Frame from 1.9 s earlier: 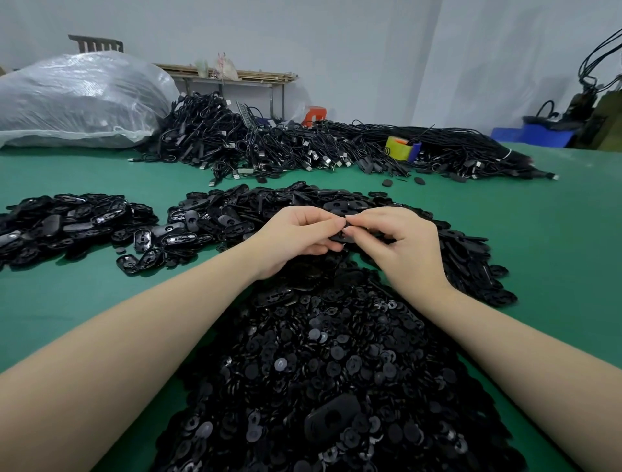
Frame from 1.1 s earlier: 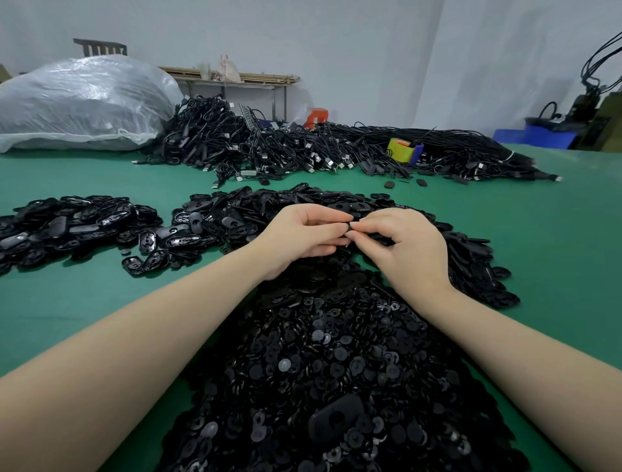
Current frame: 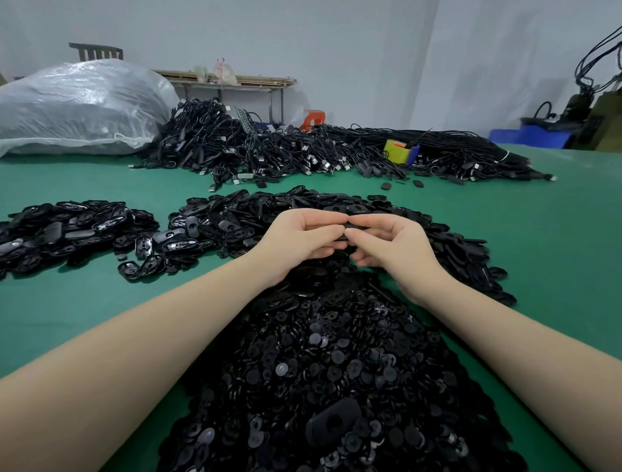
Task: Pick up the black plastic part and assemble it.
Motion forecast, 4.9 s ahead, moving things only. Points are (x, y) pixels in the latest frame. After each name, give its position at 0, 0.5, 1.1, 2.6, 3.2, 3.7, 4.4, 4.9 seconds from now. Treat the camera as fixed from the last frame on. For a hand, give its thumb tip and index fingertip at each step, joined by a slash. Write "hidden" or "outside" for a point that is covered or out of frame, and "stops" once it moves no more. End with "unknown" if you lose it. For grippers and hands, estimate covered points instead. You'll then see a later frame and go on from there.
left hand: (341, 226)/(350, 216) (342, 231)/(351, 221) (343, 231)/(351, 220) (345, 233)/(351, 220) (344, 237)/(352, 228) (342, 237)/(356, 224) (341, 231)/(355, 224) (340, 232)/(345, 221)
right hand: (348, 234)/(348, 222) (349, 236)/(349, 229) (350, 235)/(349, 230) (351, 237)/(347, 231) (349, 239)/(350, 235) (350, 240)/(351, 238) (348, 239)/(350, 229) (344, 238)/(341, 227)

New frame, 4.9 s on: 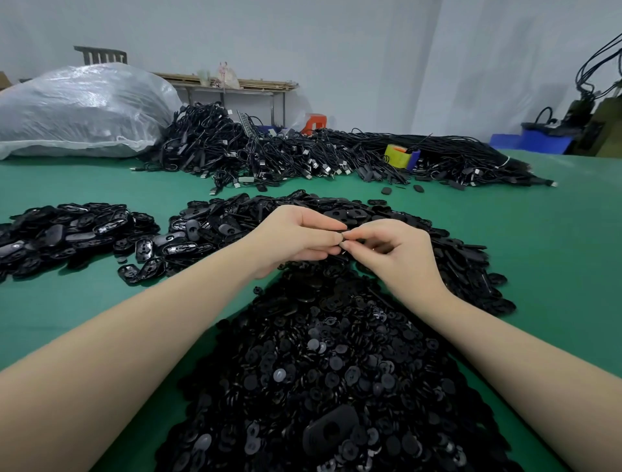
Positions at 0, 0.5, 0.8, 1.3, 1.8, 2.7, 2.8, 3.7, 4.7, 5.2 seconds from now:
left hand: (340, 237)/(345, 226) (338, 239)/(347, 227) (336, 238)/(345, 228) (344, 240)/(356, 230) (345, 243)/(358, 231) (343, 246)/(352, 237) (343, 247)/(354, 237) (332, 243)/(348, 232) stops

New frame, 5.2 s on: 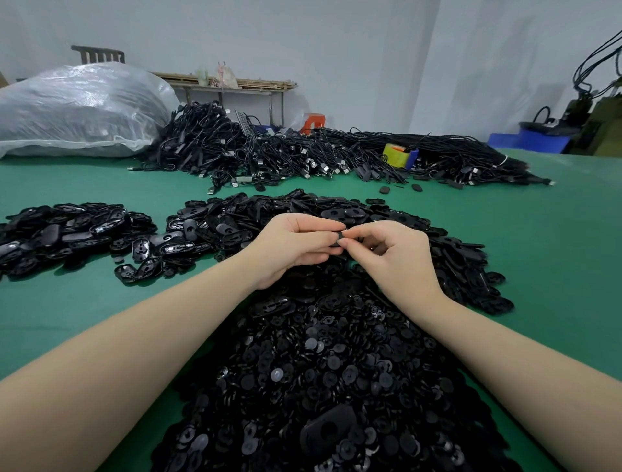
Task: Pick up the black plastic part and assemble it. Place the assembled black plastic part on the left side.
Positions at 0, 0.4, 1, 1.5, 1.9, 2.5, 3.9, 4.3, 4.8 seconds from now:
black oval plastic shell: (338, 237) (337, 242) (344, 237) (345, 240) (345, 241) (342, 238) (107, 138) hidden hidden
left hand: (336, 237)/(344, 227) (337, 239)/(345, 229) (341, 238)/(350, 225) (340, 243)/(350, 230) (341, 242)/(349, 230) (338, 242)/(352, 228) (110, 147)/(114, 132) (231, 183)/(239, 175) (266, 212)/(281, 218)
right hand: (344, 242)/(342, 233) (343, 246)/(339, 237) (349, 239)/(345, 232) (347, 242)/(345, 235) (348, 245)/(345, 235) (347, 243)/(347, 235) (376, 209)/(357, 220) (368, 214)/(351, 224) (362, 219)/(347, 228)

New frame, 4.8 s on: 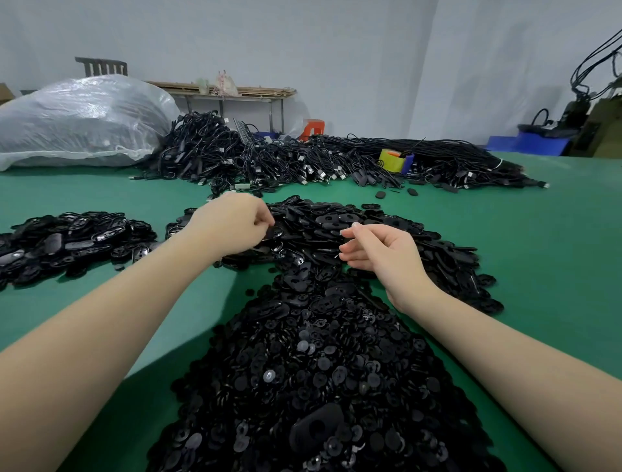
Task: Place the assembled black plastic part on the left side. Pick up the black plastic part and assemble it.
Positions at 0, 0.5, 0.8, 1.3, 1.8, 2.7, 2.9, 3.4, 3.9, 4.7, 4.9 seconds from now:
black oval plastic shell: hidden (294, 260) (302, 230) (323, 226) (325, 230) (324, 228) (326, 228) (326, 235) stops
small round black button: hidden hidden hidden hidden hidden (333, 222) (345, 228) (336, 236) (334, 234) (333, 237) (338, 231)
left hand: (261, 219)/(276, 225) (300, 259)/(314, 258) (302, 227)/(308, 218) (317, 228)/(327, 216) (317, 228)/(326, 217) (317, 231)/(326, 217) (314, 230)/(322, 215) (318, 235)/(331, 223) (330, 237)/(334, 235) (329, 233)/(334, 236) (324, 232)/(331, 229)
right hand: (354, 224)/(339, 233) (347, 230)/(335, 237) (303, 304)/(297, 285) (282, 326)/(273, 312) (287, 341)/(284, 319) (337, 226)/(336, 221) (346, 235)/(346, 224) (338, 240)/(336, 235) (336, 238)/(332, 228) (336, 239)/(331, 231) (342, 232)/(340, 226)

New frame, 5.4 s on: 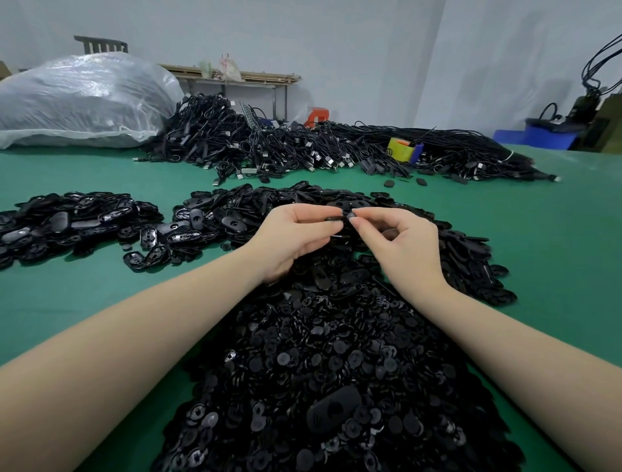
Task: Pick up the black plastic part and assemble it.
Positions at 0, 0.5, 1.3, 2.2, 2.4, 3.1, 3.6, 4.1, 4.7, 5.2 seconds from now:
black oval plastic shell: (339, 218) (337, 218) (335, 224) (337, 223) (338, 225) (340, 227) (340, 228) (337, 224) (344, 232) (344, 234)
small round black button: (351, 215) (357, 211) (355, 213) (345, 223) (343, 224) (343, 225) (342, 226) hidden hidden hidden
left hand: (341, 225)/(343, 210) (334, 219)/(338, 203) (331, 210)/(335, 204) (337, 225)/(345, 211) (336, 226)/(348, 211) (337, 224)/(344, 214) (338, 225)/(345, 218) (336, 221)/(344, 213) (340, 233)/(346, 220) (340, 234)/(347, 221)
right hand: (354, 218)/(351, 210) (362, 212)/(358, 207) (359, 214)/(356, 208) (351, 224)/(347, 217) (348, 227)/(345, 219) (348, 227)/(343, 219) (347, 230)/(342, 223) (347, 229)/(341, 214) (345, 233)/(344, 223) (346, 235)/(343, 228)

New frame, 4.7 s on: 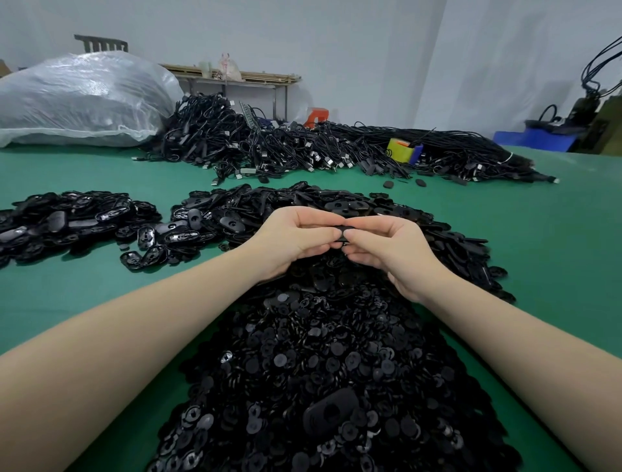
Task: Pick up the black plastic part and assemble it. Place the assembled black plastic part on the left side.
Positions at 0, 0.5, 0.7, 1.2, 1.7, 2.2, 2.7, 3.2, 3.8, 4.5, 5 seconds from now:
black oval plastic shell: (342, 233) (342, 234) (342, 234) (343, 234) (343, 237) (341, 234) (343, 226) (217, 157) hidden hidden hidden
left hand: (338, 233)/(345, 221) (339, 235)/(345, 221) (338, 234)/(346, 222) (340, 234)/(347, 223) (337, 239)/(347, 228) (340, 237)/(347, 224) (338, 228)/(345, 212) (209, 162)/(212, 146) (238, 214)/(251, 209) (310, 242)/(316, 231) (306, 233)/(307, 227)
right hand: (344, 233)/(342, 223) (344, 236)/(341, 229) (344, 238)/(341, 228) (346, 237)/(343, 229) (344, 243)/(341, 236) (346, 238)/(342, 229) (355, 216)/(347, 219) (372, 201)/(349, 213) (366, 207)/(350, 215) (360, 213)/(347, 216) (360, 214)/(347, 216)

